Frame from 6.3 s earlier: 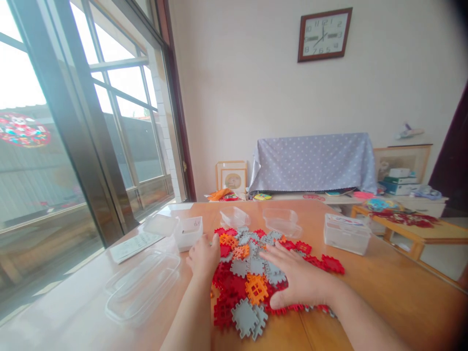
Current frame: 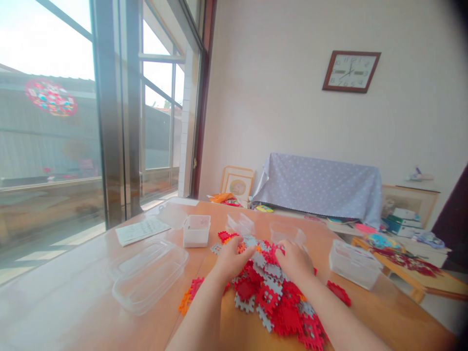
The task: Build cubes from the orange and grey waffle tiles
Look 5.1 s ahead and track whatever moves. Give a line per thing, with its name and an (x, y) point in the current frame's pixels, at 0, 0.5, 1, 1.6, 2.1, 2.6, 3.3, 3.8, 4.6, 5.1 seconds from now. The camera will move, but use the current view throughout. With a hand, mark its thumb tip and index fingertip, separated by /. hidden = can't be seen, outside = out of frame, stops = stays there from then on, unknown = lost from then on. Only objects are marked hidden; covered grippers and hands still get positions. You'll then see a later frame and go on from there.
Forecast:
pile of red, orange and grey waffle tiles: (269, 285) (265, 283) (256, 280) (250, 274) (251, 279) (262, 286) (262, 288) (256, 288) (247, 276) (243, 275)
left hand: (254, 249)/(245, 241) (249, 285)/(248, 258) (226, 257)/(227, 255) (251, 281)/(248, 265) (233, 269)/(235, 261) (231, 254)/(229, 242) (254, 272)/(255, 268) (242, 249)/(238, 243) (294, 332)/(286, 281) (269, 281)/(274, 269)
right hand: (280, 250)/(279, 247) (258, 262)/(253, 254) (263, 249)/(259, 246) (248, 239)/(252, 241) (258, 248)/(259, 249) (281, 262)/(281, 266) (285, 264)/(284, 257) (274, 251)/(268, 246) (305, 338)/(296, 281) (295, 309)/(288, 274)

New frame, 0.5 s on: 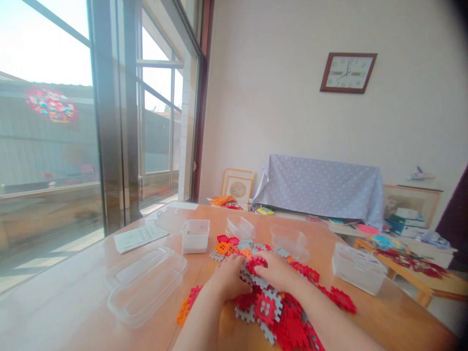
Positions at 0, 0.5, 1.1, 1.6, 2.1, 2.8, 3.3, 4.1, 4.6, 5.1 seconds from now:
pile of red, orange and grey waffle tiles: (267, 291) (257, 287) (252, 280) (252, 286) (264, 294) (264, 295) (257, 296) (248, 283) (244, 282) (243, 285)
left hand: (250, 292)/(249, 264) (226, 264)/(227, 261) (252, 288)/(249, 271) (233, 276)/(235, 267) (231, 261)/(230, 248) (255, 279)/(256, 274) (242, 254)/(239, 248) (298, 344)/(288, 288) (271, 288)/(275, 276) (263, 256)/(259, 253)
right hand: (259, 268)/(254, 260) (264, 254)/(260, 251) (248, 244)/(252, 246) (259, 253)/(260, 254) (283, 268)/(282, 272) (287, 270)/(286, 263) (275, 257)/(268, 251) (310, 350)/(299, 288) (298, 319)/(291, 281) (293, 301)/(290, 285)

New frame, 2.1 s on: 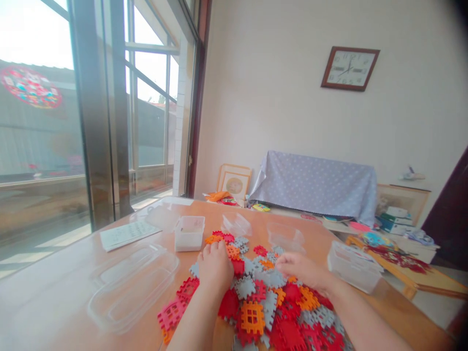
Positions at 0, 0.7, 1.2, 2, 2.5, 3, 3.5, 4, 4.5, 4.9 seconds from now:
pile of red, orange and grey waffle tiles: (260, 294) (259, 295) (253, 298) (243, 284) (239, 282) (238, 285) (237, 286) (243, 286) (239, 289) (238, 287)
left hand: (226, 260)/(224, 246) (251, 279)/(251, 274) (238, 253)/(234, 246) (295, 348)/(284, 289) (267, 289)/(272, 275) (260, 256)/(255, 252) (241, 241)/(233, 237) (247, 240)/(246, 237) (248, 272)/(250, 253) (241, 255)/(240, 244)
right hand: (280, 268)/(279, 271) (283, 269)/(282, 261) (272, 257)/(265, 251) outside/(296, 288) (294, 320)/(287, 281) (289, 302)/(286, 285) (292, 277)/(300, 287) (274, 243)/(265, 240) unknown

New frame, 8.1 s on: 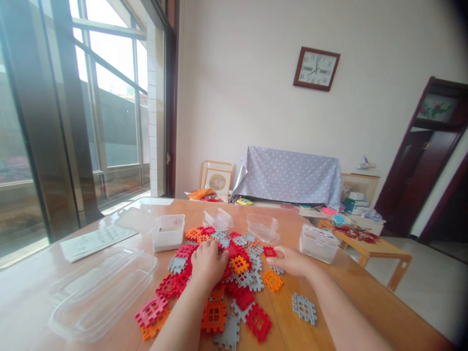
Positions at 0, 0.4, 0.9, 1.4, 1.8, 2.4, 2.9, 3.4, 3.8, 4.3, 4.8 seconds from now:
pile of red, orange and grey waffle tiles: (219, 280) (217, 281) (210, 282) (208, 283) (208, 283) (216, 280) (219, 275) (216, 272) (207, 270) (208, 279) (222, 274)
left hand: (225, 251)/(220, 245) (248, 283)/(236, 247) (236, 270)/(235, 254) (229, 246)/(221, 231) (229, 239)/(217, 231) (230, 244)/(227, 239) (235, 262)/(226, 249) (213, 248)/(213, 242) (186, 244)/(180, 244) (180, 244)/(182, 244) (179, 242)/(186, 241)
right hand: (272, 261)/(273, 254) (269, 278)/(270, 255) (268, 279)/(272, 270) (256, 246)/(260, 240) (292, 304)/(287, 277) (269, 244)/(268, 239) (266, 250)/(267, 241) (229, 227)/(227, 224) (186, 229)/(188, 225) (194, 238)/(193, 238) (212, 231)/(216, 238)

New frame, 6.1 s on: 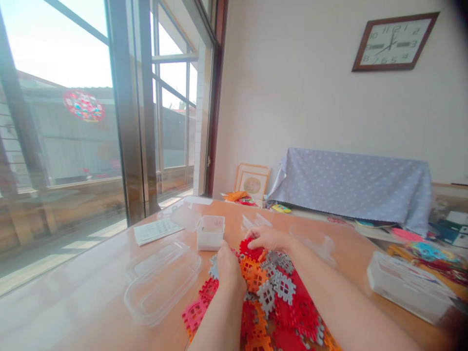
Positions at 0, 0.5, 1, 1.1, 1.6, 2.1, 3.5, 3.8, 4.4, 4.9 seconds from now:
pile of red, orange and grey waffle tiles: (263, 295) (268, 303) (267, 303) (266, 301) (265, 303) (268, 306) (286, 318) (289, 316) (290, 314) (286, 311)
red waffle tile: (251, 248) (278, 271) (279, 263) (280, 261) (272, 262) hidden hidden hidden hidden hidden
left hand: (222, 243)/(230, 244) (242, 241)/(246, 243) (266, 276)/(268, 269) (264, 274)/(264, 270) (259, 265)/(263, 263) (257, 260)/(258, 254) (225, 298)/(218, 293) (227, 303)/(210, 298) (235, 275)/(232, 280) (239, 285)/(234, 286)
right hand: (251, 249)/(247, 244) (299, 282)/(290, 280) (283, 271)/(279, 256) (286, 263)/(284, 254) (282, 272)/(276, 267) (300, 303)/(296, 282) outside/(275, 305) outside/(266, 315) outside/(266, 313) outside/(266, 313)

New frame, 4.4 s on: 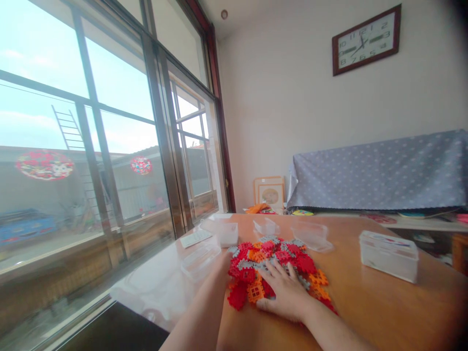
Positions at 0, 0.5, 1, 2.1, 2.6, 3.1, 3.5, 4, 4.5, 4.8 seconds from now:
left hand: (239, 251)/(239, 255) (244, 259)/(241, 260) (248, 261)/(242, 255) unknown

